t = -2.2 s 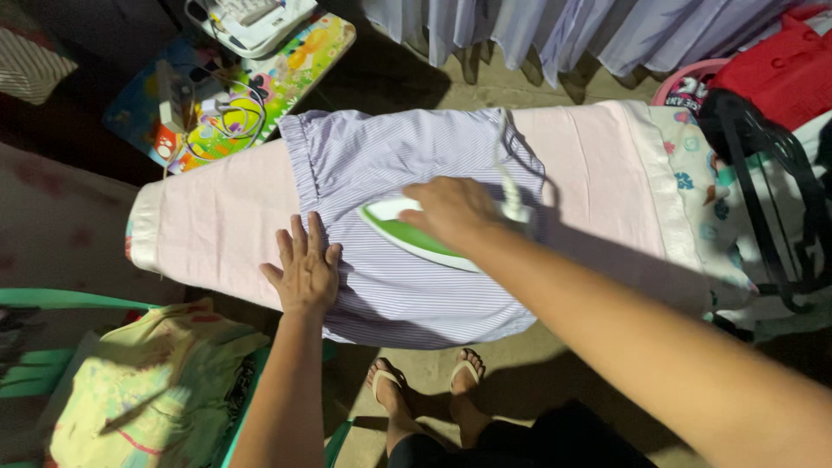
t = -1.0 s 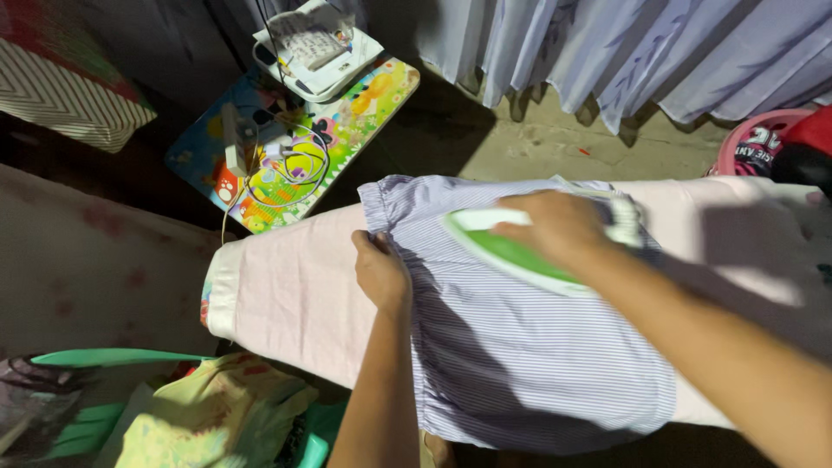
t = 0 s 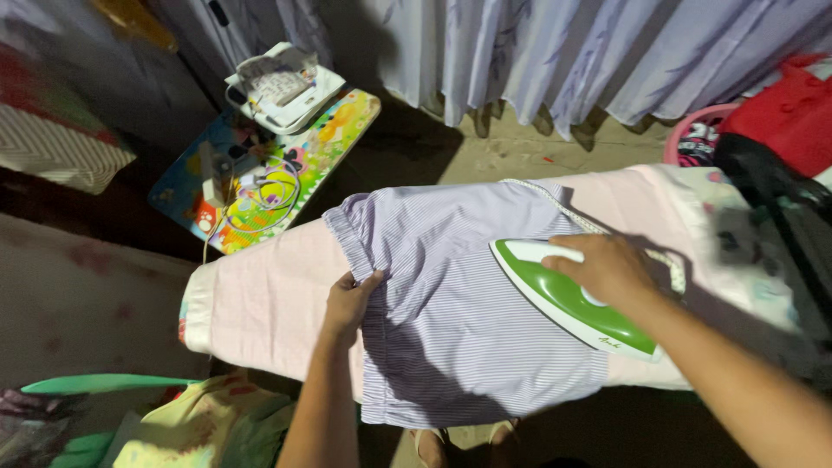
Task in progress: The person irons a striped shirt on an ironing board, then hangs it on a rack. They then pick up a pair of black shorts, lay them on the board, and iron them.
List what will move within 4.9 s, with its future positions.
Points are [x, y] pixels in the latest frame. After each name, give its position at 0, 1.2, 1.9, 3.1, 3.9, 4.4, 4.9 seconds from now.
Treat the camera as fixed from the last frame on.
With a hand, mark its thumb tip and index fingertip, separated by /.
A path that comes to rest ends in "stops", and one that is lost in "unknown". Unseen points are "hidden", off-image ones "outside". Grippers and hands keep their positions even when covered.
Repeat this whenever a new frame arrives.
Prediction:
green and white iron: [578, 296] [709, 276] stops
lilac striped garment: [468, 306] [644, 302] [711, 237] outside outside outside outside
black plastic hanger: [796, 241] [796, 241] [796, 241] [796, 241] [792, 261] [768, 263] outside
left hand: [380, 271]/[381, 271] [565, 135]/[536, 111] [606, 159]/[557, 94] outside outside outside outside
right hand: [548, 265]/[554, 244] [691, 182]/[681, 175] outside outside [814, 283]/[810, 264] [798, 293]/[786, 279] outside

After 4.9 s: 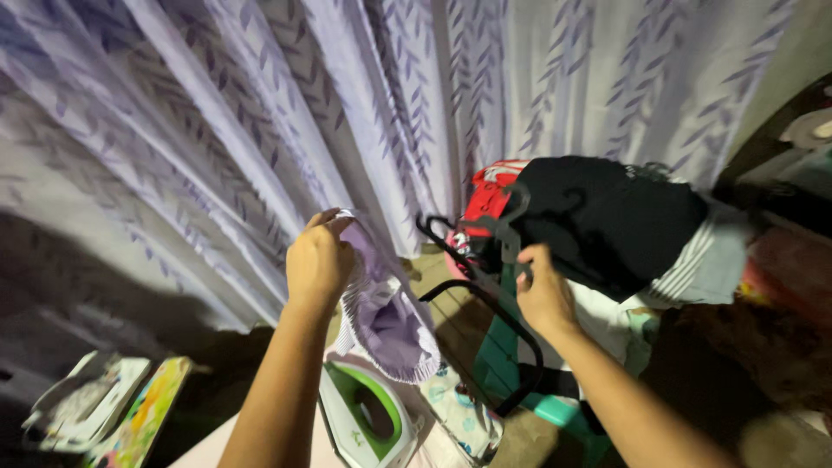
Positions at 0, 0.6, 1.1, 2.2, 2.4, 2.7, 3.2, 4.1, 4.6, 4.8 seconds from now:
lilac striped garment: [383, 312] [360, 291] [356, 341] outside outside hidden hidden hidden hidden hidden
black plastic hanger: [491, 266] [440, 176] [503, 352] hidden hidden hidden hidden hidden hidden hidden
left hand: [338, 247]/[352, 219] [310, 166]/[325, 140] [313, 154]/[334, 132] unknown
right hand: [521, 273]/[527, 252] [568, 250]/[567, 231] outside/[715, 463] outside outside unknown

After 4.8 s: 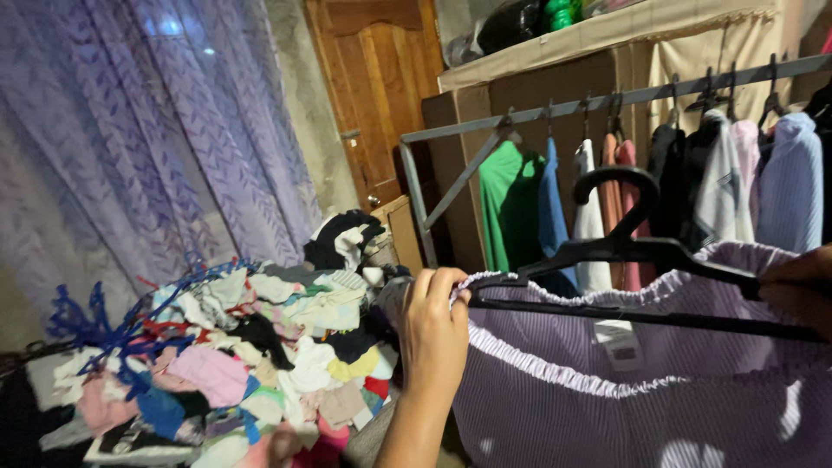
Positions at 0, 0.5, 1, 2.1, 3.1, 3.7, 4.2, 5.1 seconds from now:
lilac striped garment: [637, 390] [718, 332] outside outside outside outside outside hidden
black plastic hanger: [624, 263] [712, 214] outside outside outside outside outside hidden
left hand: [464, 290]/[462, 280] [576, 223]/[558, 207] [642, 178]/[623, 150] outside outside outside outside [622, 228]/[578, 186]
right hand: [763, 287]/[761, 282] outside outside outside outside outside outside [655, 183]/[658, 156]

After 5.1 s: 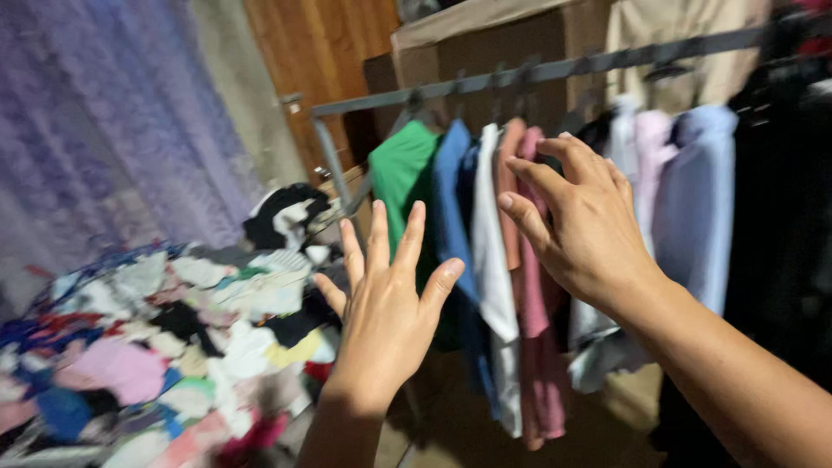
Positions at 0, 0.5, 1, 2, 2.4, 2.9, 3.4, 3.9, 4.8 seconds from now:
left hand: [458, 265]/[419, 202] [208, 338]/[174, 285] [12, 434]/outside outside outside outside outside outside outside
right hand: [504, 205]/[517, 165] [255, 279]/[268, 241] [69, 356]/[80, 324] outside outside outside outside outside outside

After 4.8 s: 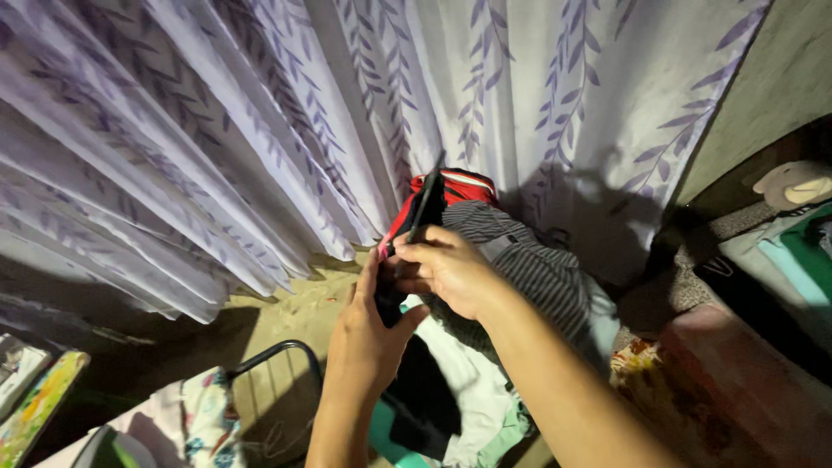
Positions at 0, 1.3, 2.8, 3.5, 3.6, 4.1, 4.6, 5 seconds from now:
black shorts: [413, 364] outside outside outside outside outside outside outside
black plastic hanger: [421, 214] [349, 400] outside [278, 389] [296, 386] [306, 397] [210, 466] outside
left hand: [425, 309]/[371, 238] outside outside outside outside outside outside outside
right hand: [403, 246]/[398, 244] [519, 396]/[529, 368] outside outside/[347, 449] [340, 462]/[347, 446] [328, 467]/[338, 464] outside outside

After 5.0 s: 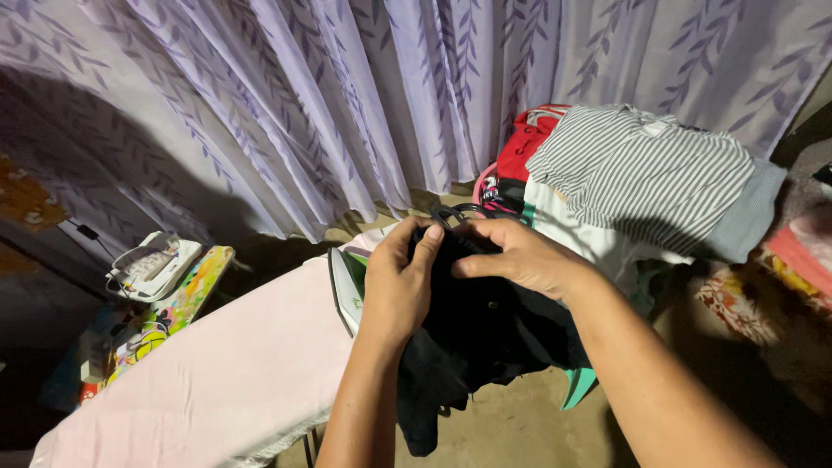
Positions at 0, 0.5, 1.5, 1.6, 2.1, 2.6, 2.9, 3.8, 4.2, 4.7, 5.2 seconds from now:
black shorts: [474, 331] [539, 359] [600, 364] [588, 357] [514, 366] [329, 345] [267, 329] [237, 271] [209, 272] [179, 309] [205, 296]
left hand: [437, 228]/[439, 237] [495, 253]/[467, 238] [508, 231]/[563, 233] [515, 236]/[582, 232] [402, 265]/[458, 254] [263, 304]/[241, 281] [267, 346]/[220, 321] [225, 314]/[267, 297] [120, 302]/[150, 273] [103, 280]/[132, 266] [136, 358]/[129, 338]
right hand: [461, 270]/[441, 247] [498, 225]/[484, 238] [608, 299]/[570, 280] [580, 320]/[553, 298] [515, 331]/[492, 326] [342, 278]/[337, 264] [252, 281]/[229, 277] [256, 224]/[206, 226] [338, 253]/[339, 274] [225, 277]/[210, 258] [248, 210]/[215, 214]

